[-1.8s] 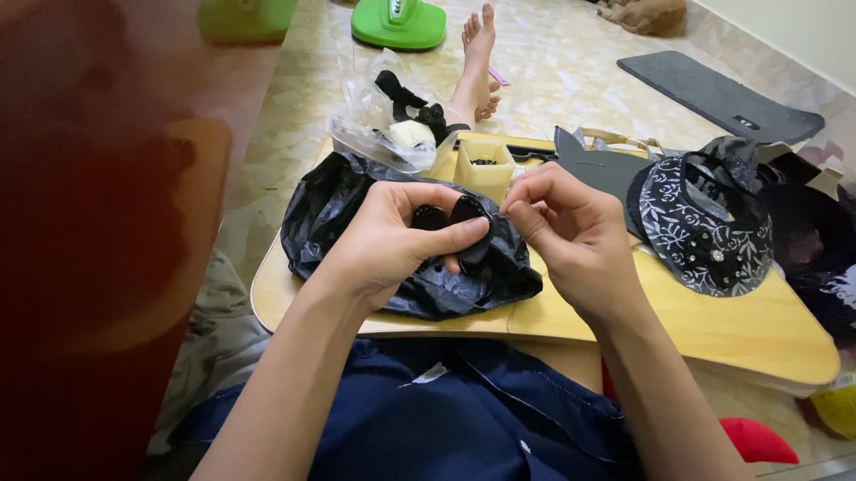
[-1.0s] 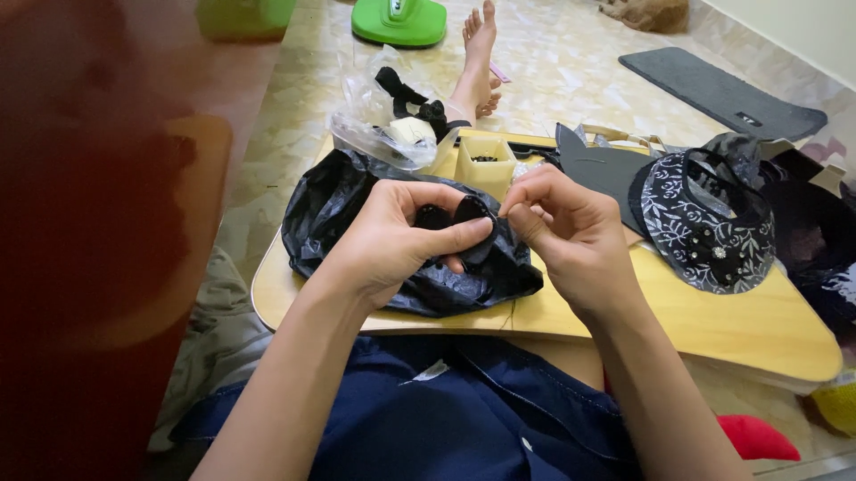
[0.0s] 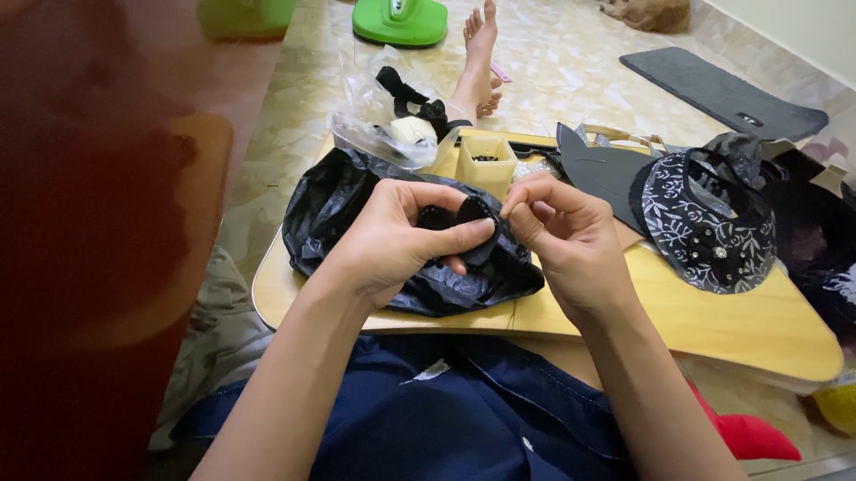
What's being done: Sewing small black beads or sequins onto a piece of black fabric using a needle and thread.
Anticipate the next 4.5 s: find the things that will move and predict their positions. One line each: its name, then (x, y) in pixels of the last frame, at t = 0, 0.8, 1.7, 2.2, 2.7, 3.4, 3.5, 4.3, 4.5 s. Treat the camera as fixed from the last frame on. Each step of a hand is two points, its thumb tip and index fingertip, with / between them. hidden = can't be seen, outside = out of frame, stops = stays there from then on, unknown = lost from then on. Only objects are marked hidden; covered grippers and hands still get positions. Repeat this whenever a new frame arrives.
black beaded fabric piece: (468, 222) (471, 222) (456, 217) (452, 218) (439, 217) (371, 237) (363, 241) (420, 230) (432, 245)
sewing needle with thread: (500, 218) (495, 220) (480, 210) (476, 212) (559, 189) (681, 156) (690, 159) (563, 211) (500, 219)
left hand: (492, 232)/(487, 215) (496, 233)/(491, 219) (481, 222)/(475, 212) (475, 226)/(469, 214) (468, 232)/(471, 222) (387, 252)/(379, 250) (377, 261)/(372, 258) (438, 225)/(444, 226) (446, 251)/(448, 246)
right hand: (498, 205)/(500, 216) (496, 209)/(497, 220) (488, 212)/(490, 196) (480, 213)/(472, 211) (470, 232)/(455, 213) (723, 144)/(685, 155) (732, 157)/(693, 168) (570, 200)/(565, 197) (510, 214)/(506, 202)

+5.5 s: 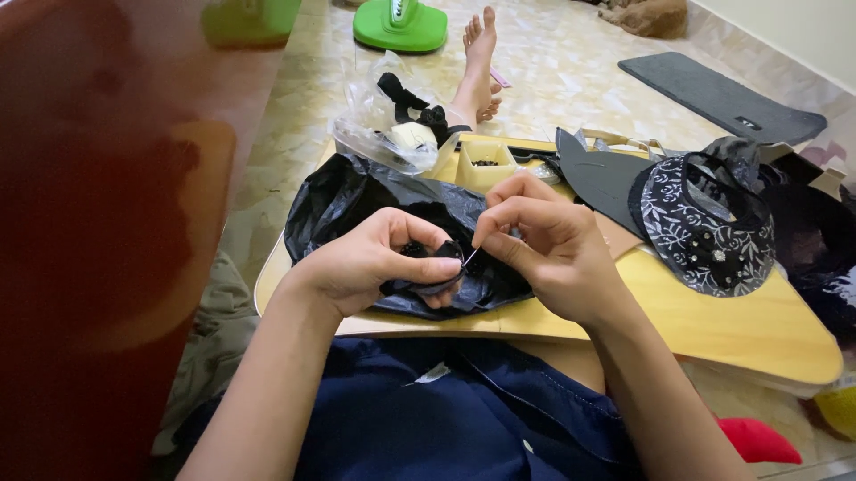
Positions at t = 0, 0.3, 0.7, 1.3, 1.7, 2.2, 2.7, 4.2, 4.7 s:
black beaded fabric piece: (436, 259) (436, 259) (434, 252) (404, 206) (336, 177) (393, 184) (395, 192) hidden hidden
sewing needle with thread: (471, 257) (469, 257) (455, 267) (460, 271) (547, 245) (515, 219) (545, 228) (439, 270) (437, 272)
left hand: (454, 271)/(454, 273) (452, 269)/(452, 274) (447, 262)/(450, 267) (417, 195)/(419, 208) (336, 152)/(335, 152) (410, 175)/(400, 167) (408, 179)/(405, 183) (400, 313)/(407, 294) (401, 311)/(407, 292)
right hand: (474, 233)/(473, 242) (469, 238)/(466, 244) (463, 255)/(458, 246) (482, 267)/(472, 269) (560, 242)/(551, 263) (521, 204)/(511, 217) (555, 228)/(546, 234) (452, 279)/(446, 270) (451, 282)/(445, 272)

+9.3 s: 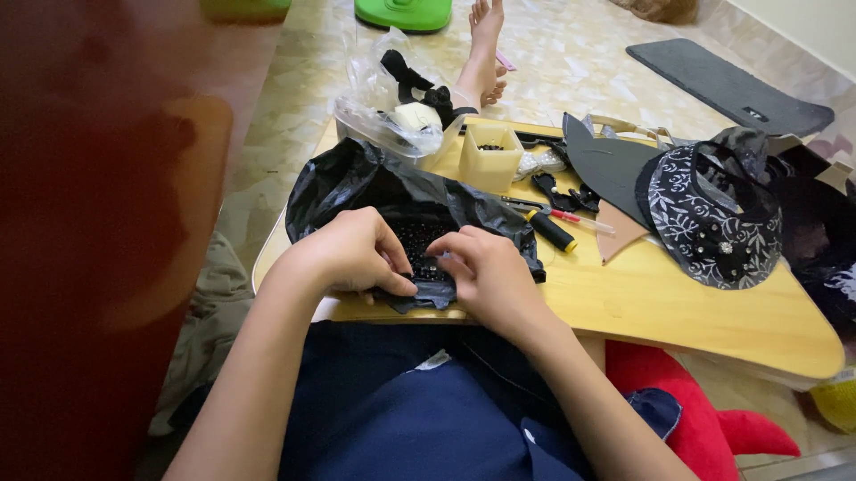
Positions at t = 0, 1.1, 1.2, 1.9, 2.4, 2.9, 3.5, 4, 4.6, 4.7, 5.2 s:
black beaded fabric piece: hidden hidden hidden hidden hidden (405, 222) (435, 271) (424, 291) (476, 239) (490, 231) (497, 252)
sewing needle with thread: (433, 259) (436, 262) (435, 265) (480, 201) (478, 216) (655, 197) hidden hidden hidden hidden hidden
left hand: (402, 301)/(405, 279) (403, 298)/(407, 279) (403, 300)/(407, 279) (470, 204)/(472, 189) (476, 238)/(473, 226) (412, 238)/(432, 223) (464, 230)/(466, 237) (460, 247)/(456, 254) (509, 266)/(501, 223) (522, 285)/(492, 189) (490, 234)/(497, 231)
right hand: (446, 264)/(433, 258) (449, 269)/(433, 259) (449, 272)/(430, 263) (481, 196)/(475, 203) (487, 209)/(485, 203) (668, 193)/(655, 202) (608, 204)/(602, 188) (458, 243)/(470, 278) (494, 215)/(491, 238) (507, 205)/(505, 227) (511, 212)/(500, 224)

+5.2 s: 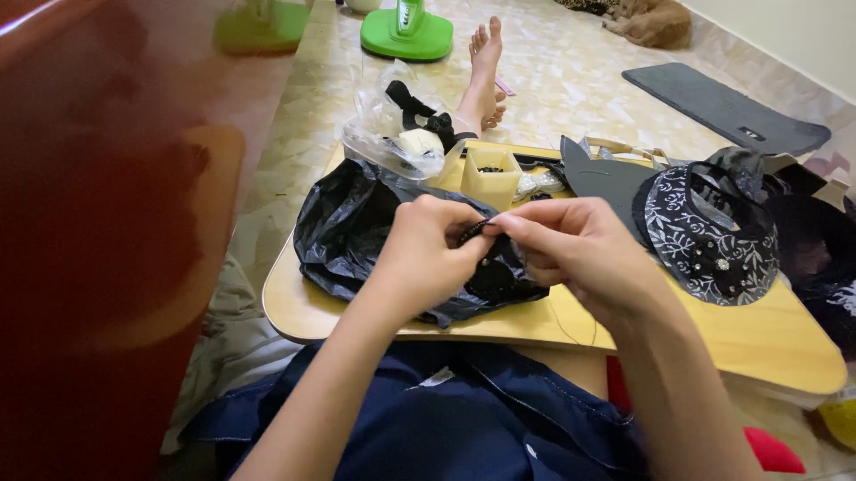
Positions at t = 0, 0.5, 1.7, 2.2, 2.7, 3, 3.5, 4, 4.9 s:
black beaded fabric piece: (490, 261) (488, 246) (500, 234) (510, 239) (512, 247) (512, 250) (512, 252) (512, 253) (402, 222)
sewing needle with thread: hidden hidden hidden hidden hidden hidden (515, 207) (516, 205) (630, 206)
left hand: (483, 244)/(490, 241) (483, 213)/(495, 205) (487, 202)/(488, 203) (502, 212)/(506, 201) (501, 212)/(505, 212) (500, 216)/(509, 212) (498, 216)/(507, 214) (491, 219)/(500, 215) (380, 192)/(383, 187)
right hand: (501, 222)/(491, 234) (506, 218)/(509, 201) (520, 212)/(516, 207) (517, 211)/(522, 202) (517, 213)/(522, 201) (517, 219)/(524, 206) (525, 215)/(526, 201) (531, 206)/(529, 200) (634, 208)/(629, 230)

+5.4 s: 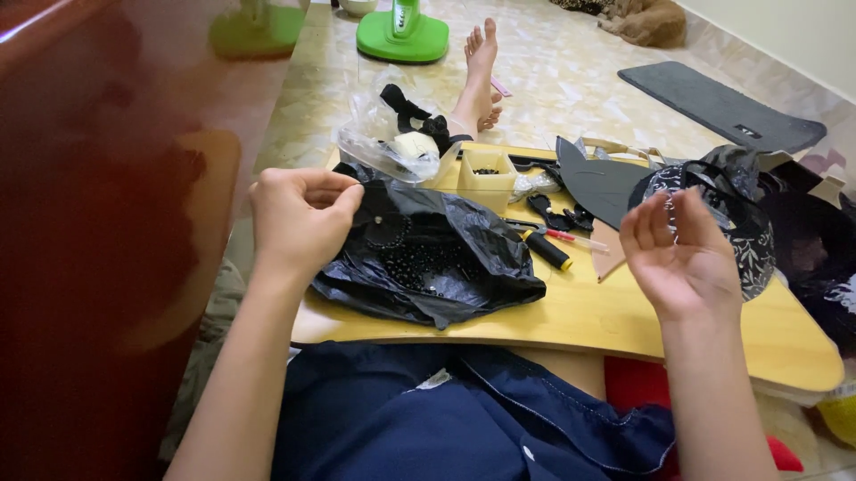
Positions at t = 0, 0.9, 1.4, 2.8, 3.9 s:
black beaded fabric piece: (377, 218) (448, 234) (450, 235) (436, 223) (409, 236)
sewing needle with thread: (565, 205) (451, 200) (451, 202) hidden (661, 209)
left hand: (350, 191)/(352, 185) (432, 204)/(441, 194) (432, 203)/(443, 193) (462, 208)/(474, 204) (403, 223)/(411, 220)
right hand: (695, 192)/(683, 195) (463, 214)/(456, 213) (462, 213)/(456, 215) (471, 185)/(484, 193) (678, 193)/(665, 211)

